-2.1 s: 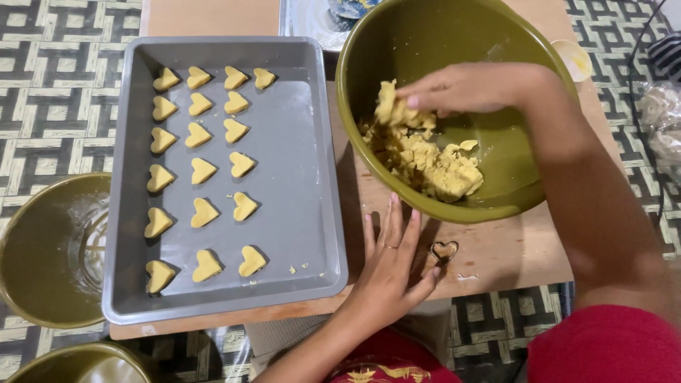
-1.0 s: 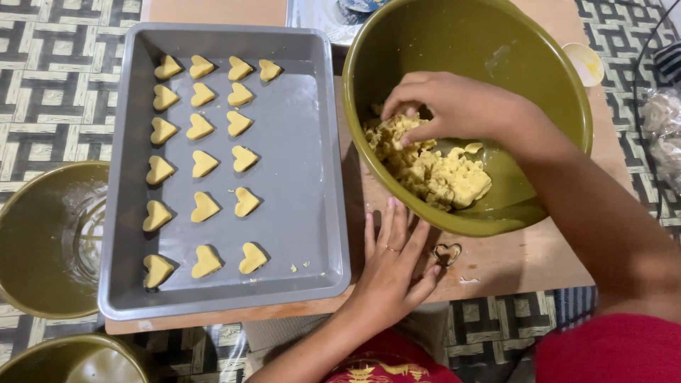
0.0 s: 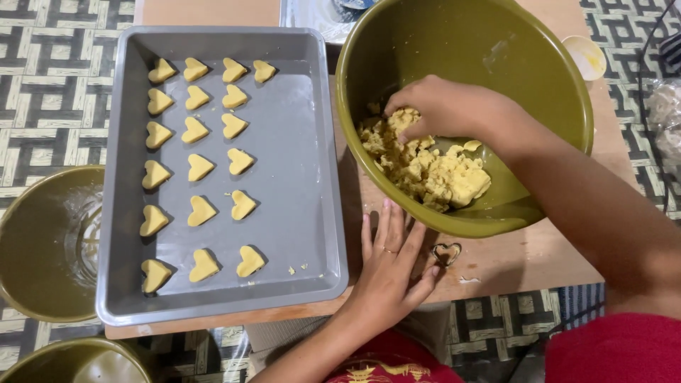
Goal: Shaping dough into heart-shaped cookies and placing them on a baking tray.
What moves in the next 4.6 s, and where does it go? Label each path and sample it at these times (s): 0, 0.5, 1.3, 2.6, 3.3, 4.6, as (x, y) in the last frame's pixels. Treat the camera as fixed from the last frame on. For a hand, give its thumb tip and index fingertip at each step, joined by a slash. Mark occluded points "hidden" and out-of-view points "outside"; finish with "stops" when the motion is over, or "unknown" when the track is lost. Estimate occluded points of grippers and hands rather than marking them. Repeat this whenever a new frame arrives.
lump of yellow cookie dough: (403, 122) (401, 107) (399, 117) (428, 142) (429, 135) (431, 107)
right hand: (400, 142)/(389, 112) (393, 124)/(390, 111) (391, 139)/(389, 118) (421, 172)/(412, 156) (423, 147)/(417, 154) (413, 82)/(433, 118)

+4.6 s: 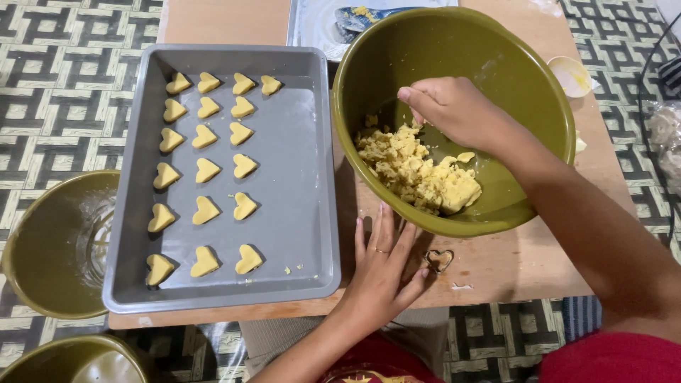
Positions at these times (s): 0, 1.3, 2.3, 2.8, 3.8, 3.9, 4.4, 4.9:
lump of yellow cookie dough: (419, 115) (614, 35) (620, 48) (643, 57) (636, 22) (638, 37) (641, 48) (633, 32)
right hand: (402, 91)/(421, 125) (635, 22)/(596, 6) (646, 39)/(639, 9) (659, 39)/(659, 45) (657, 28)/(621, 25) (654, 24)/(632, 20) (665, 20)/(644, 31) (668, 23)/(646, 7)

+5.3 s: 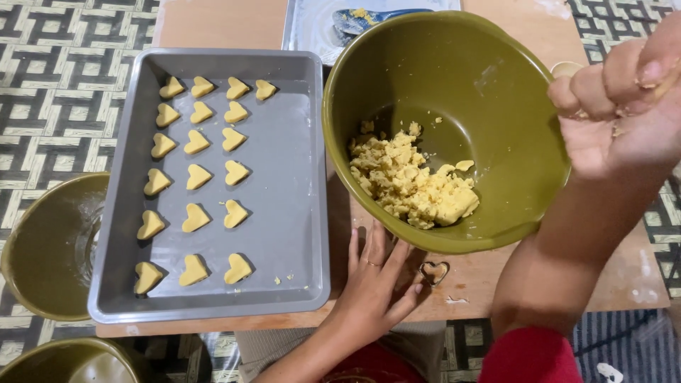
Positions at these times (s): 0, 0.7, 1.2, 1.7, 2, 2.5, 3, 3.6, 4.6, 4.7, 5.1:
lump of yellow cookie dough: (662, 87) (646, 68) (629, 96) (632, 101) (627, 63) (618, 87) (533, 60) (527, 73) (397, 146) (398, 146) (403, 139)
right hand: (674, 42)/(650, 79) (680, 36)/(632, 47) (647, 67)/(654, 99) (665, 42)/(632, 88) (662, 52)/(639, 35) (666, 35)/(615, 56) (529, 69)/(518, 23) (500, 80)/(498, 35) (395, 139)/(393, 139) (393, 140)/(395, 140) (405, 133)/(410, 130)

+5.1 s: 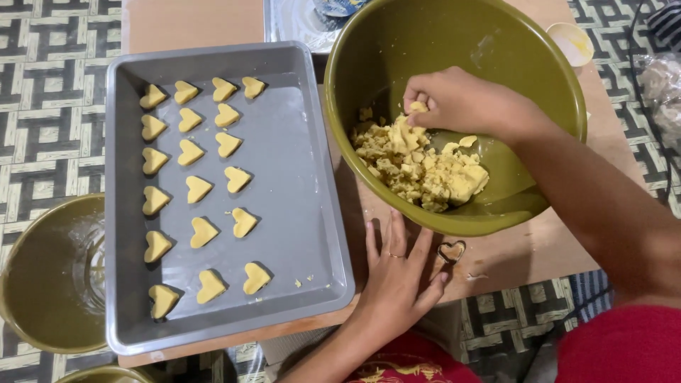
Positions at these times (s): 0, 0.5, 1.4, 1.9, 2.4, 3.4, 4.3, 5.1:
lump of yellow cookie dough: (409, 128) (402, 130) (459, 60) (508, 37) outside (577, 20) (550, 44) (542, 41)
right hand: (410, 122)/(414, 117) (401, 127)/(402, 108) (444, 32)/(440, 65) (449, 16)/(463, 66) outside (612, 3)/(541, 0) (523, 47)/(515, 21) (575, 21)/(517, 7)

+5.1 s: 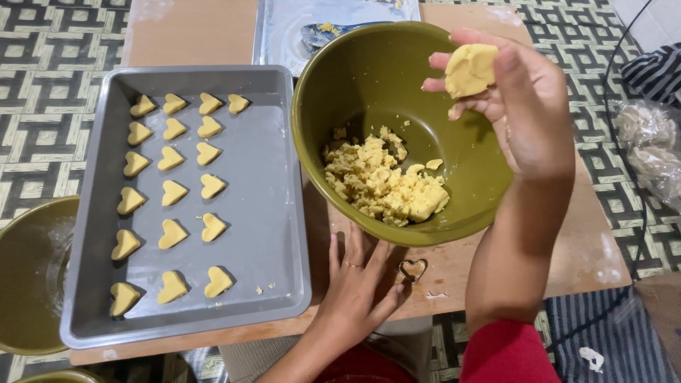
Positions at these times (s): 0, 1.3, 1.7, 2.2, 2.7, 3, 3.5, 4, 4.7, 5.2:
lump of yellow cookie dough: (471, 70) (481, 74) (482, 59) (483, 51) (484, 50) (496, 52) (520, 55) (505, 64) (503, 77) (489, 70)
left hand: (401, 284)/(387, 228) (402, 284)/(387, 228) (401, 284)/(388, 228) (401, 284)/(388, 229) (416, 291)/(413, 245) (420, 282)/(422, 254) (419, 287)/(417, 256) (421, 288)/(418, 256) (421, 290)/(417, 255) (422, 299)/(414, 261)
right hand: (488, 53)/(455, 42) (478, 50)/(455, 58) (491, 43)/(466, 31) (464, 67)/(486, 9) (472, 63)/(482, 12) (470, 65)/(490, 11) (500, 42)/(495, 23) (490, 46)/(492, 43) (490, 56)/(480, 60) (468, 66)/(465, 45)

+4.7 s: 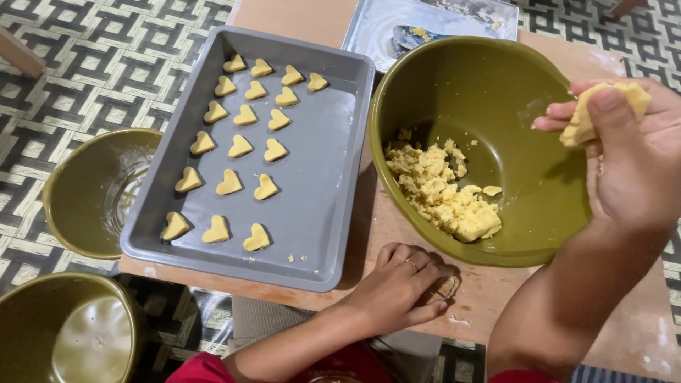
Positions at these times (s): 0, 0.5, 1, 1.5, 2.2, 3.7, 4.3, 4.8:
lump of yellow cookie dough: (606, 110) (594, 99) (631, 78) (668, 73) (651, 80) (651, 83) (671, 72) outside
heart-shaped metal cookie cutter: (446, 286) (449, 289) (516, 214) (648, 67) (645, 77) (647, 80) (658, 69) (668, 69)
left hand: (447, 305)/(451, 270) (445, 314)/(446, 276) outside/(535, 382) (604, 89)/outside (614, 83)/(667, 52) (620, 96)/(660, 56) (620, 70)/(669, 48) (640, 73)/(676, 53)
right hand: (601, 84)/(585, 88) (573, 89)/(574, 69) outside/(622, 39) outside/(661, 19) outside/(638, 16) outside/(642, 13) outside/(628, 53) outside/(637, 29)

